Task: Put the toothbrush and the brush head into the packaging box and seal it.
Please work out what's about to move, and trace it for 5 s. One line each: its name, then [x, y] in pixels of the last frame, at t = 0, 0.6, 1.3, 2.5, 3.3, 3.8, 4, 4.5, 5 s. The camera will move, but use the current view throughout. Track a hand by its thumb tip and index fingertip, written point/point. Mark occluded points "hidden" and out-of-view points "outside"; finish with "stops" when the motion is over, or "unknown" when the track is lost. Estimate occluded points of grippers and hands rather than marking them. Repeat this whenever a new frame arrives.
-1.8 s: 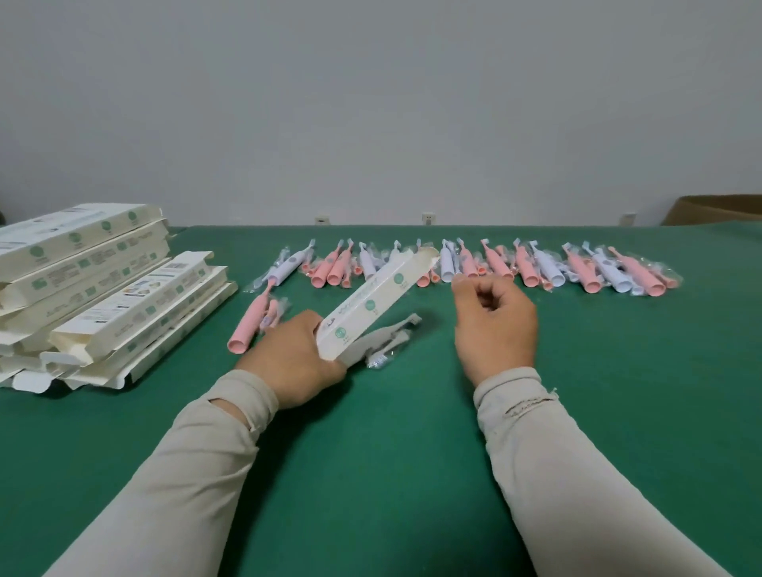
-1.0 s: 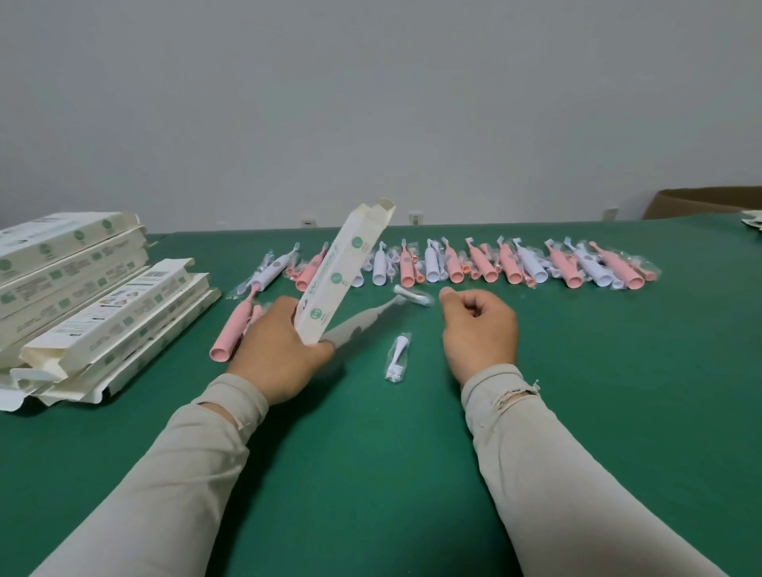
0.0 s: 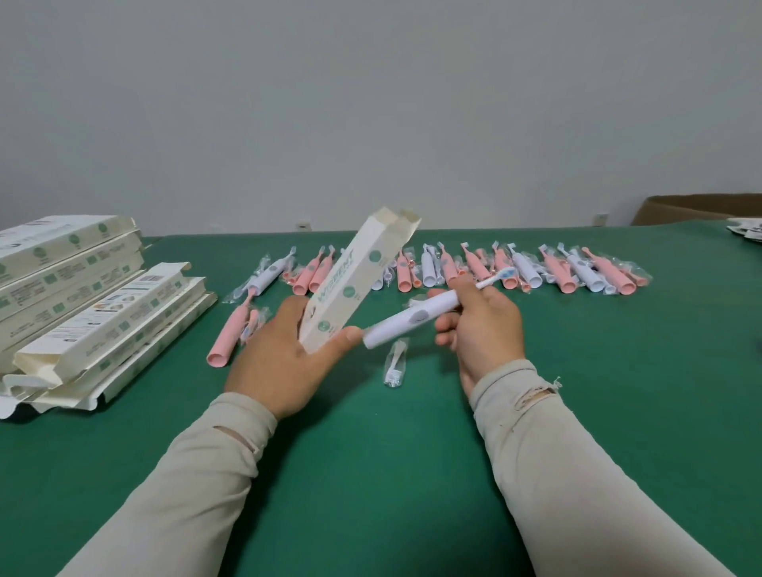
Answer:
white Wisdent toothbrush box: [355, 280] [358, 315] [364, 317] [369, 317] [367, 315] [366, 317] [366, 318] [370, 317] [372, 322]
white electric toothbrush: [429, 309] [489, 278] [450, 297] [433, 311] [433, 308] [434, 311] [433, 315] [435, 310] hidden
left hand: [356, 330]/[320, 322] [325, 348]/[310, 305] [338, 350]/[323, 304] [337, 349]/[323, 305] [338, 350]/[322, 309] [335, 355]/[322, 315] [333, 356]/[322, 314] [337, 357]/[326, 316] [342, 362]/[330, 319]
right hand: [457, 286]/[439, 297] [549, 259]/[524, 266] [460, 276]/[447, 298] [440, 305]/[430, 306] [433, 305]/[430, 301] [432, 313]/[423, 304] [431, 314]/[424, 310] [434, 313]/[424, 312] [436, 314]/[428, 326]

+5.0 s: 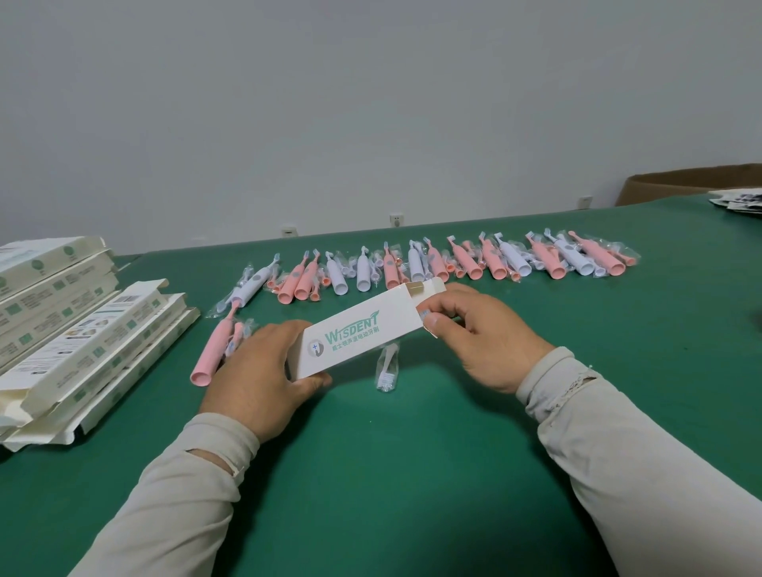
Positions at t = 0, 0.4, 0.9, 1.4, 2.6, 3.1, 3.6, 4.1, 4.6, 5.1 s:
white Wisdent toothbrush box: [358, 327] [356, 324] [362, 327] [353, 321] [360, 335] [353, 328] [332, 307] [336, 307] [347, 318] [350, 327]
wrapped white brush head: [387, 368] [387, 368] [387, 368] [387, 368] [387, 368] [387, 368] [385, 378] [398, 347] [423, 312] [425, 312]
left hand: [331, 372]/[315, 328] [328, 364]/[312, 322] [326, 363]/[315, 317] [317, 358]/[303, 311] [321, 364]/[313, 320] [318, 362]/[307, 319] [297, 350]/[278, 316] [301, 350]/[283, 315] [311, 357]/[296, 315] [314, 362]/[300, 318]
right hand: [423, 314]/[416, 327] [421, 311]/[406, 313] [420, 311]/[409, 324] [418, 315]/[418, 317] [419, 331]/[411, 335] [428, 323]/[401, 318] [394, 367]/[362, 350] [395, 348]/[388, 342] [421, 299]/[419, 278] [427, 296]/[426, 277]

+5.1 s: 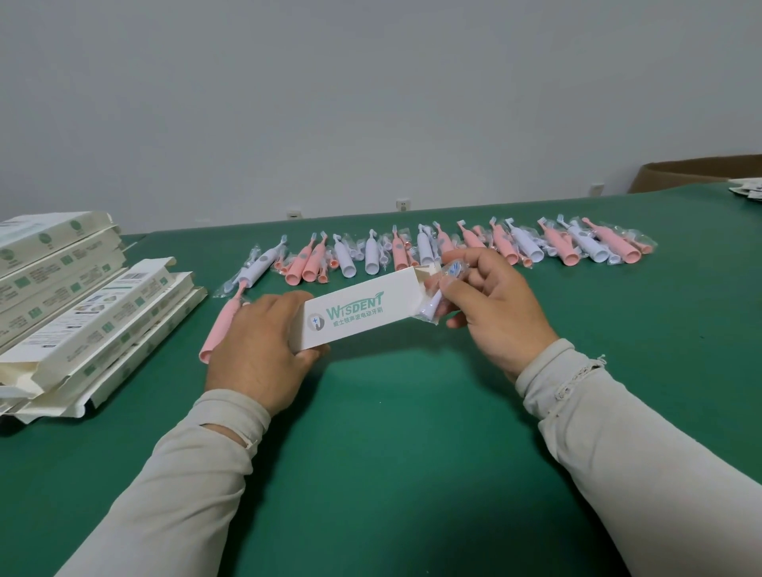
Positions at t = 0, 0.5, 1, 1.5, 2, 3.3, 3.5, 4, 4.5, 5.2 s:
white Wisdent toothbrush box: [360, 308] [366, 316] [369, 312] [361, 309] [336, 280] [363, 311] [362, 308] [371, 314] [373, 319] [370, 311]
wrapped white brush head: [438, 293] [452, 280] [434, 278] hidden hidden hidden hidden hidden hidden hidden
wrapped white brush head: hidden hidden hidden hidden [420, 286] [437, 304] [438, 307] [444, 286] hidden hidden
left hand: [323, 343]/[310, 298] [330, 346]/[321, 301] [341, 351]/[326, 310] [331, 346]/[318, 308] [308, 326]/[289, 299] [328, 342]/[315, 301] [328, 344]/[313, 303] [333, 347]/[321, 301] stops
right hand: [440, 277]/[440, 257] [461, 268]/[455, 267] [439, 276]/[434, 271] [431, 298]/[419, 284] [440, 291]/[426, 271] [445, 301]/[440, 303] [446, 302]/[441, 309] [454, 284]/[452, 287] [442, 290]/[438, 292] [468, 287]/[463, 264]

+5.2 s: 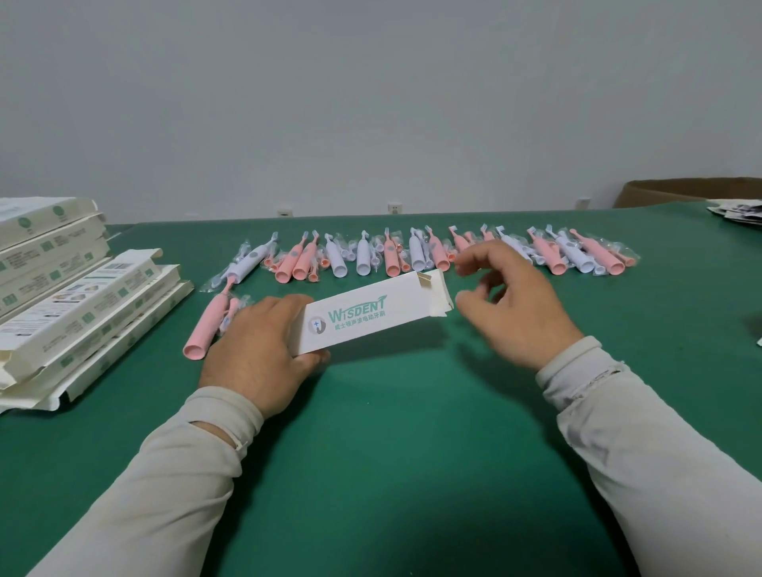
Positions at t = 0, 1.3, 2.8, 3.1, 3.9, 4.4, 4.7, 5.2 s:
white Wisdent toothbrush box: [363, 310] [368, 310] outside outside outside hidden hidden hidden
white Wisdent toothbrush box: [74, 310] [74, 310] [74, 310] [74, 310] [74, 310] [74, 310] [55, 310] [174, 182]
left hand: [327, 348]/[314, 304] [334, 346]/[321, 301] [487, 374]/[494, 367] [485, 375]/[492, 372] [436, 336]/[435, 332] [106, 323]/[76, 289] [26, 367]/[3, 356] [131, 270]/[112, 245]
right hand: [460, 291]/[456, 268] [437, 285]/[436, 281] outside outside [481, 294]/[478, 293] [338, 350]/[335, 359] [329, 349]/[327, 362] [328, 317]/[329, 315]

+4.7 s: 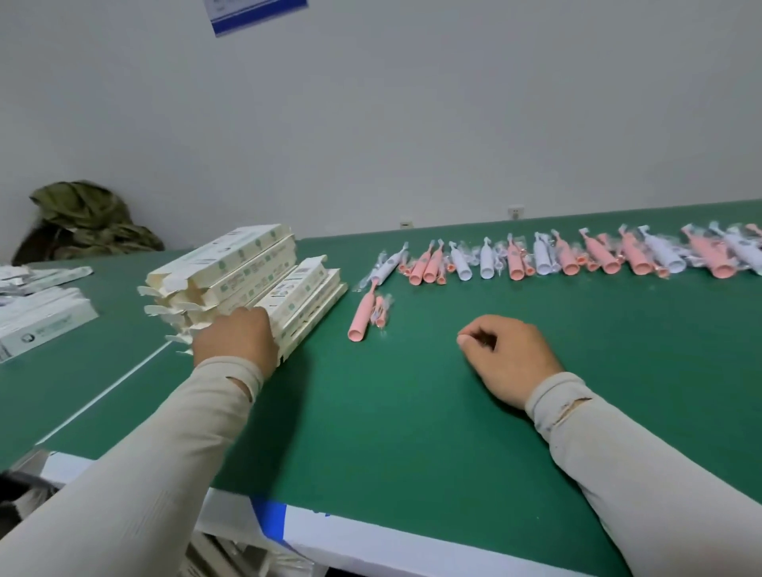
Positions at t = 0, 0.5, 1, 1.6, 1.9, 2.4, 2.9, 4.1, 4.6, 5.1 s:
white Wisdent toothbrush box: [286, 297] [368, 213] [553, 274] [418, 288] [409, 292] [409, 287] [406, 292] [412, 256] [385, 275] [476, 299]
pink electric toothbrush: [363, 314] [363, 314] [363, 314] [363, 314] [363, 314] [363, 314] [363, 314] [363, 314] [414, 323] [478, 335]
wrapped pink brush head: [376, 310] [376, 310] [376, 310] [376, 310] [376, 310] [376, 310] [376, 310] [376, 310] [429, 320] [500, 334]
wrapped pink brush head: [383, 313] [383, 313] [383, 313] [383, 313] [383, 313] [383, 313] hidden hidden hidden [518, 333]
left hand: [268, 333]/[256, 325] [336, 270]/[326, 255] [516, 295]/[511, 279] [433, 260]/[468, 277] [419, 265]/[436, 279] [424, 267]/[452, 282] [415, 263]/[441, 280] [459, 274]/[438, 281] [380, 313]/[359, 304] [449, 362]/[434, 339]
right hand: [461, 337]/[461, 346] [463, 309]/[464, 307] [551, 270]/[515, 274] [474, 296]/[458, 332] [471, 312]/[465, 324] [448, 330]/[460, 333] [459, 326]/[463, 323] [495, 302]/[495, 299] [498, 303]/[497, 306] [547, 287]/[541, 288]

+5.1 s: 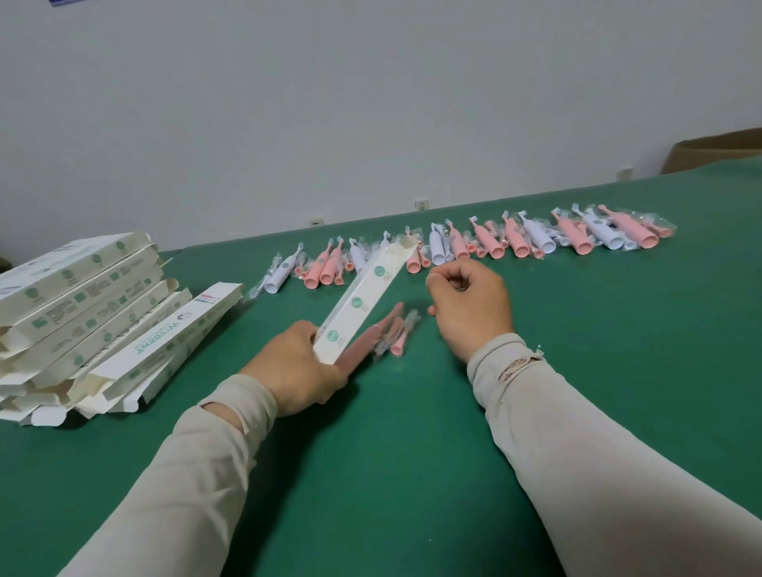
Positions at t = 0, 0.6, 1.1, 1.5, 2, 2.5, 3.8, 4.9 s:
white Wisdent toothbrush box: [363, 300] [403, 273] [370, 299] [371, 293] [368, 284] [380, 297] stops
pink electric toothbrush: [369, 339] [413, 301] [521, 223] [492, 234] [490, 251] [496, 241] [431, 278] hidden
wrapped pink brush head: [389, 335] [427, 337] stops
wrapped pink brush head: [405, 333] [443, 336] stops
left hand: [343, 372]/[325, 349] [380, 350]/[374, 315] [350, 334]/[321, 309] [346, 327]/[320, 286] [348, 324]/[321, 284] [352, 330]/[328, 282] [348, 326]/[323, 279] [350, 329]/[330, 279]
right hand: [433, 280]/[428, 281] [419, 286]/[414, 293] [550, 206]/[550, 207] [518, 220]/[516, 220] [511, 233]/[510, 237] [522, 226]/[518, 227] [457, 261]/[442, 260] [449, 271]/[433, 258]

